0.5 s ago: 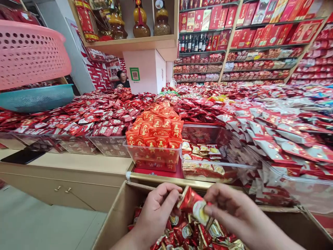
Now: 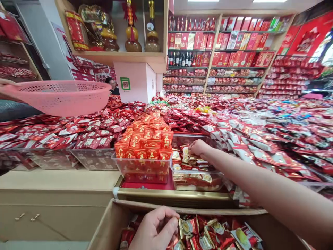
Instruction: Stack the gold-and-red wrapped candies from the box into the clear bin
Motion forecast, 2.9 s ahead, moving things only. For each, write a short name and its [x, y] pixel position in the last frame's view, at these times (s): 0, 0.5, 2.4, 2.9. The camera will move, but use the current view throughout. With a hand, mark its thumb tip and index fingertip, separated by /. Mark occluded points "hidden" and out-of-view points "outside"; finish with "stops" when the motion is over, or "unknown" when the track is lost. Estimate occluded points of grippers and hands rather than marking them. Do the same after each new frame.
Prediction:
left hand: [181, 220]/[180, 224] [178, 229]/[182, 232] [185, 219]/[183, 211] [187, 219]/[187, 219]
right hand: [187, 149]/[187, 150] [186, 159]/[187, 158] [188, 241]/[186, 239] [193, 222]/[182, 227]

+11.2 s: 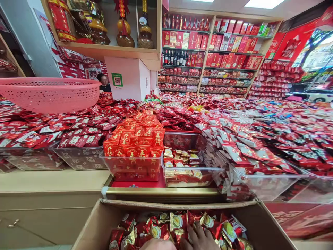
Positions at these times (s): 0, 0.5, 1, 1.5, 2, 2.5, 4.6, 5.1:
red-and-gold wrapped candy: hidden [182, 232] [181, 227] [175, 231] [172, 225] [191, 154] hidden hidden
right hand: [186, 245]/[182, 238] outside/[180, 240] [183, 226]/[178, 235] outside/[181, 235] [181, 235]/[190, 236] [196, 156]/[199, 155] [178, 156]/[177, 157] [176, 157]/[176, 157]

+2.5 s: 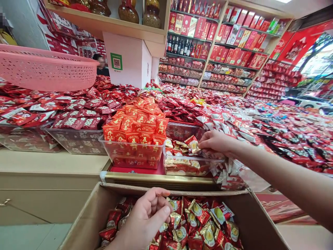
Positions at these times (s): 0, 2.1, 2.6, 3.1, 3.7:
right hand: [198, 146]/[201, 146] [177, 146]/[177, 147] [176, 147]/[175, 147] [179, 139]/[176, 141] [181, 202]/[188, 206]

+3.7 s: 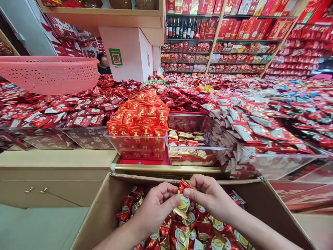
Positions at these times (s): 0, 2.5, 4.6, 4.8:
left hand: [183, 198]/[181, 195] [174, 202]/[178, 201] [170, 231]/[175, 219] [168, 218]/[174, 207]

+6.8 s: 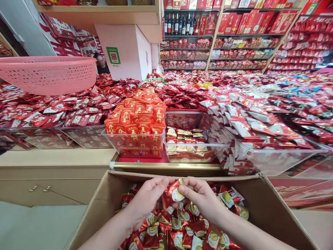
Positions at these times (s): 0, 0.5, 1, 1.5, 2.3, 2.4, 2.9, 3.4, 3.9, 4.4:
red-and-gold wrapped candy: [174, 192] [173, 205] [172, 193] [191, 157] [169, 198] [168, 202] [174, 134] hidden hidden hidden
left hand: [172, 181]/[179, 182] [174, 189]/[174, 186] [173, 186]/[171, 175] [161, 177]/[168, 179] [172, 197]/[182, 189] [174, 202]/[183, 194] [166, 190]/[174, 190] [172, 199]/[177, 201] [172, 204]/[177, 206] [174, 205]/[178, 208]
right hand: [179, 188]/[180, 195] [183, 215]/[172, 209] [180, 205]/[183, 201] [202, 166]/[199, 169] [172, 187]/[165, 170] [169, 192]/[165, 188] [179, 125]/[180, 127] [174, 146]/[173, 146] [174, 146]/[173, 147] [179, 145]/[178, 146]

